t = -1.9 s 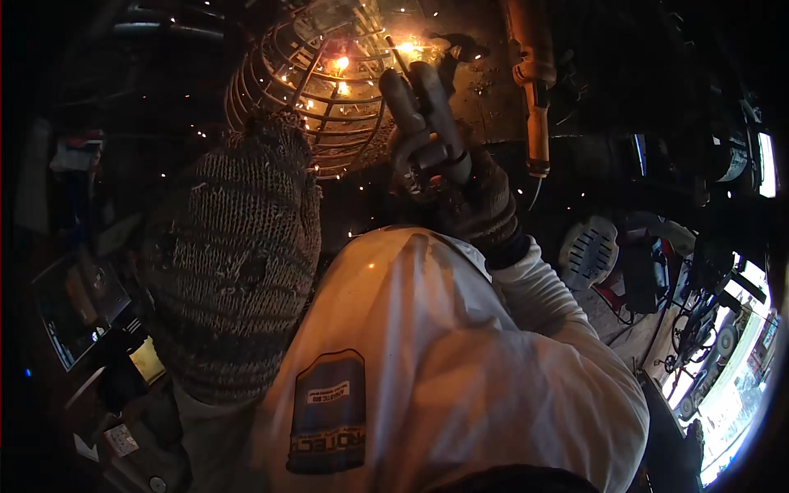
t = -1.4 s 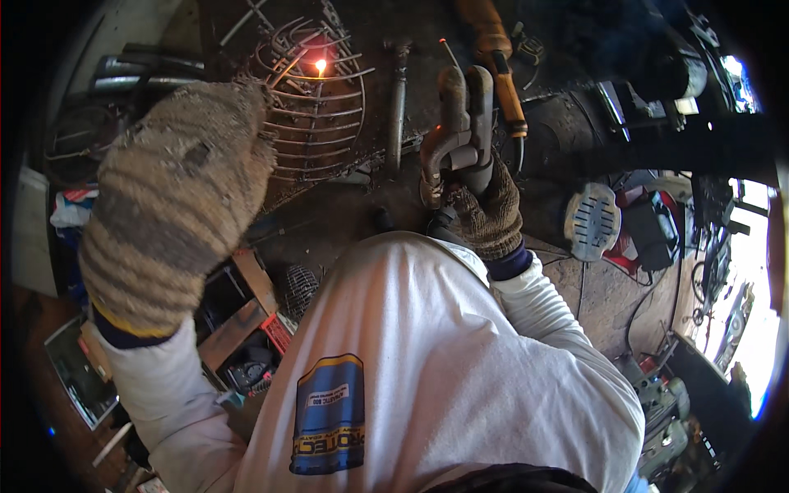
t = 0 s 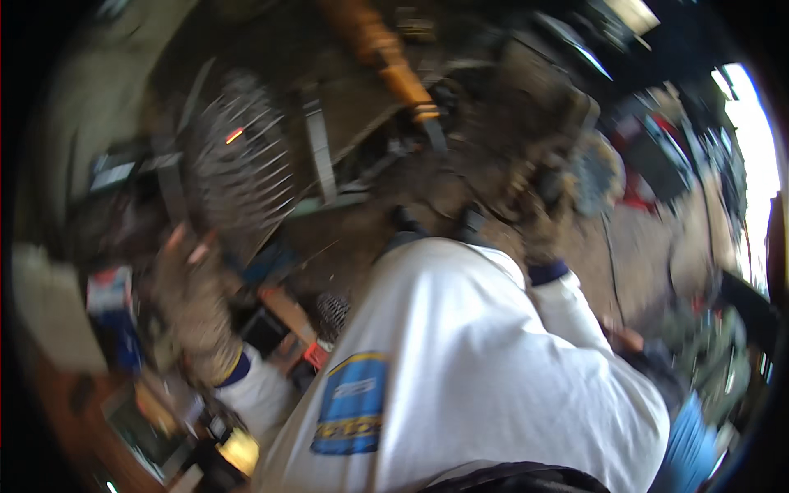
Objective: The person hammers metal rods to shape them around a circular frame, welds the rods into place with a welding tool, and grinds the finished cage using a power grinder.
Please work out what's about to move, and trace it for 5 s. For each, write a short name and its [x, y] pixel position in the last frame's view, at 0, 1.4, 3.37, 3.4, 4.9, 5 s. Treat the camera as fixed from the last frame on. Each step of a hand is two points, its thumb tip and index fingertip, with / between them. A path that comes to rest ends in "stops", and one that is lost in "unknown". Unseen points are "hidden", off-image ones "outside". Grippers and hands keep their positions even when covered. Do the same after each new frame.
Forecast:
domed wire cage: [240, 154] [240, 154] [212, 191] [210, 191] [227, 163] [223, 168]
welding electrode holder: [557, 154] [588, 178] hidden hidden hidden hidden
short thin metal rod: hidden [168, 283] [157, 170] [156, 169] [165, 140] [163, 145]
left hand: [191, 262]/[190, 244] [201, 317]/[206, 299] [157, 192]/[166, 179] [156, 191]/[165, 179] [166, 177]/[166, 159] [165, 180]/[164, 161]
right hand: [522, 191]/[539, 170] [584, 164]/[602, 161] [323, 137]/[326, 105] [325, 137]/[327, 105] [315, 139]/[323, 106] [316, 138]/[324, 106]

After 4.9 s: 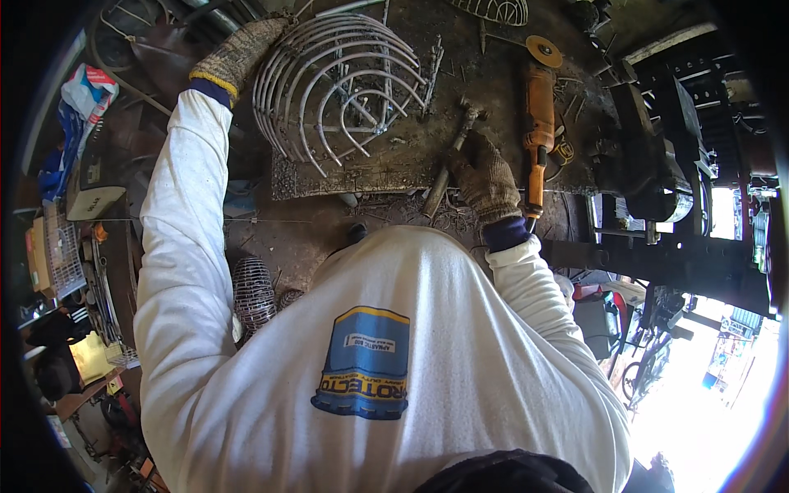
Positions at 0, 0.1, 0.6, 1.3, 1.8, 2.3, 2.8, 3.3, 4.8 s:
domed wire cage: [339, 89] [335, 90] [328, 95] [343, 42] [342, 43] [346, 43] [330, 47] [354, 60] [300, 63]
welding electrode holder: hidden hidden hidden hidden hidden hidden [573, 315] [573, 315] [548, 309]
left hand: [265, 38]/[280, 24] [264, 40]/[279, 23] [280, 36]/[295, 27] outside outside outside [256, 6]/[258, 7] [265, 60]/[280, 66] [265, 77]/[254, 61]
right hand: [449, 154]/[465, 135] [449, 154]/[465, 135] [451, 154]/[466, 133] [448, 153]/[463, 135] [449, 154]/[464, 134] [450, 155]/[463, 134] [447, 153]/[462, 135] [449, 155]/[463, 138] [522, 310]/[530, 316]

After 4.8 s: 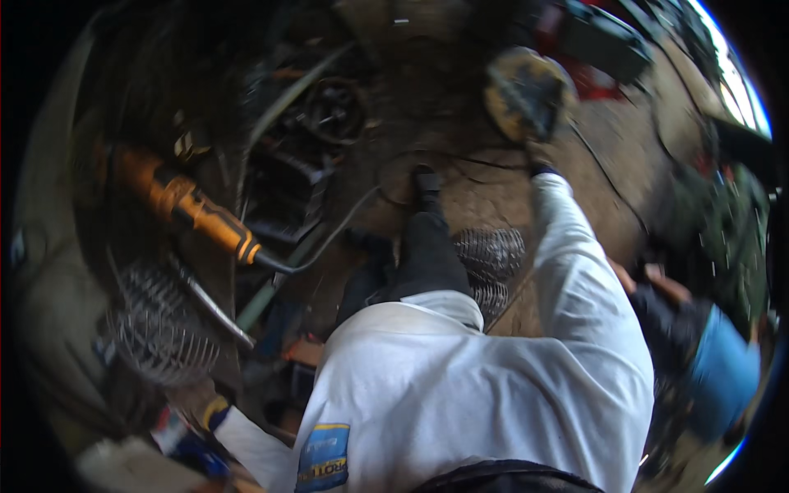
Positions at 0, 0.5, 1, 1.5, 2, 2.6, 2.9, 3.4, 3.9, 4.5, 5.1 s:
domed wire cage: [160, 330] [163, 331] [177, 305] [183, 266] [189, 277] [195, 267] [193, 274] [192, 276] [192, 278] [194, 268] [194, 268]
welding electrode holder: [533, 113] [550, 111] [526, 134] [236, 382] [200, 380] [192, 361] [191, 367] [191, 371] [190, 375] [193, 365] [191, 356]
short thin metal rod: hidden hidden [159, 376] [156, 364] [154, 353] [157, 344] [156, 350] [155, 348] [157, 351] [157, 344] [157, 344]
left hand: [168, 366]/[160, 357] [165, 381]/[161, 362] [172, 379]/[176, 358] [173, 345]/[176, 329] [175, 346]/[178, 332] [220, 338]/[180, 331] [197, 334]/[183, 333] [194, 339]/[186, 334] [209, 343]/[185, 346] [207, 328]/[176, 331] unknown
right hand: [516, 138]/[531, 131] [519, 115]/[528, 107] [508, 162]/[518, 143] [298, 335]/[277, 276] [264, 320]/[230, 287] [263, 303]/[224, 269] [260, 311]/[223, 275] [252, 309]/[226, 292] [254, 311]/[224, 295] [257, 311]/[224, 269] [258, 299]/[222, 262]

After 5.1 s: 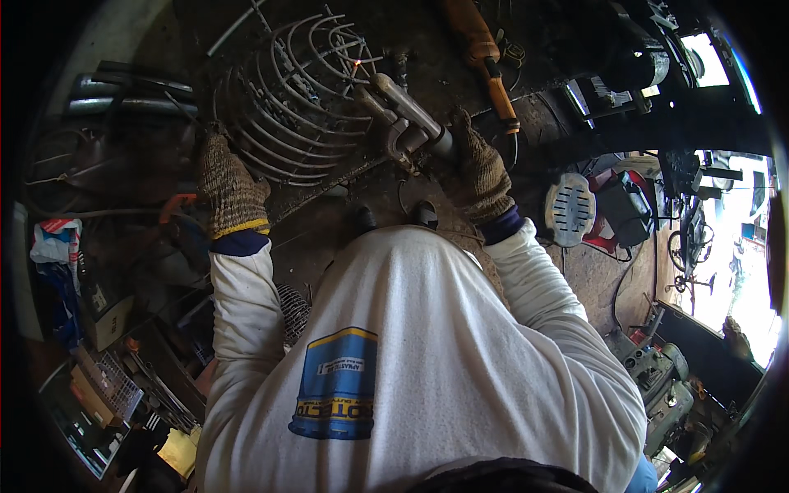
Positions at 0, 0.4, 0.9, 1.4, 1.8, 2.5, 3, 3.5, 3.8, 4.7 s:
welding electrode holder: [404, 116] [401, 117] [412, 113] [405, 115] [400, 113] [487, 119] [594, 219] [580, 222] [577, 212] [574, 224]
short thin metal rod: [184, 111] [183, 112] [181, 113] [183, 108] [181, 109] hidden hidden hidden hidden [245, 195]
right hand: [433, 160]/[455, 112] [431, 161]/[429, 133] [435, 160]/[457, 115] [425, 160]/[449, 120] [429, 158]/[447, 112] [476, 159]/[489, 130] [564, 230]/[563, 230] [556, 226]/[551, 236] [550, 222]/[552, 231] [501, 236]/[502, 235]

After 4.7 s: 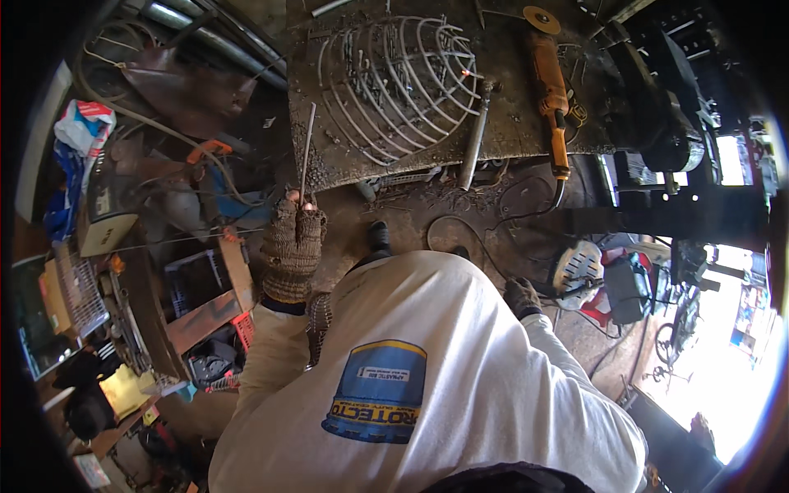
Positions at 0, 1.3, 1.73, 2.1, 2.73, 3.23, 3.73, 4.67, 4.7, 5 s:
domed wire cage: [394, 89] [394, 89] [394, 89] [394, 89] [394, 89] [394, 80] [387, 80] [391, 72] [392, 74] [388, 62]
short thin metal rod: [307, 150] [369, 140] [386, 115] [382, 109] hidden hidden hidden [379, 13] [380, 16] [380, 29]
left hand: [304, 213]/[303, 199] [316, 196]/[313, 171] [322, 167]/[324, 141] [326, 159]/[323, 132] [330, 90]/[322, 72] [297, 75]/[298, 69] [317, 82]/[301, 72] [345, 17]/[355, 7] [352, 13]/[358, 10] [354, 2]/outside
right hand: [511, 278]/[511, 278] [483, 284]/[491, 277] [481, 279]/[490, 276] [479, 278]/[481, 280] [482, 266]/[480, 271] [479, 278]/[479, 279] [480, 255]/[482, 257] [483, 267]/[486, 265] stops

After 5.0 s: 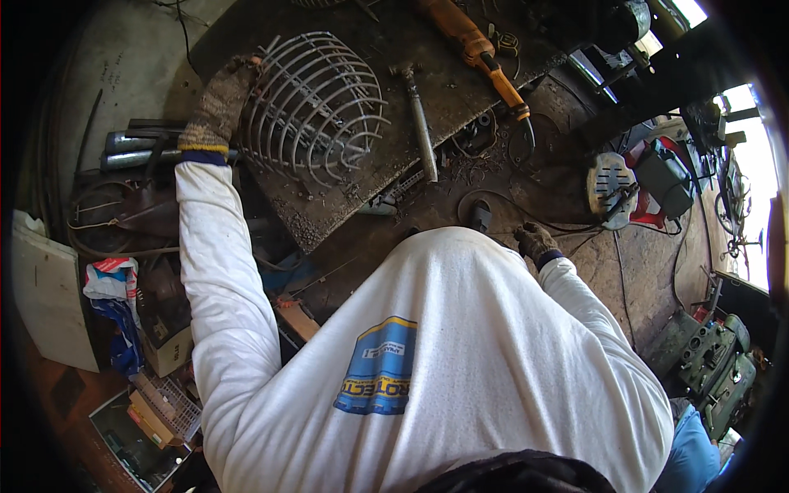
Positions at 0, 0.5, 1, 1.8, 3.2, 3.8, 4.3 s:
metal-handled hammer: [418, 121] [418, 121] [416, 117] [406, 70] stops
orange angle grinder: [473, 47] [473, 47] [473, 47] [473, 47] [489, 49] [493, 65] [487, 129]
left hand: [256, 76]/[258, 64] [274, 56]/[254, 47] [250, 104]/[229, 98] [256, 201]/[244, 192] [358, 131]/[340, 109] [544, 113]/[513, 90] [547, 150]/[514, 139]
right hand: [514, 229]/[516, 227] [516, 219]/[521, 213] [428, 192]/[424, 181] [495, 77]/[507, 75] [505, 134]/[506, 113] [554, 186]/[552, 134] [574, 196]/[555, 165]

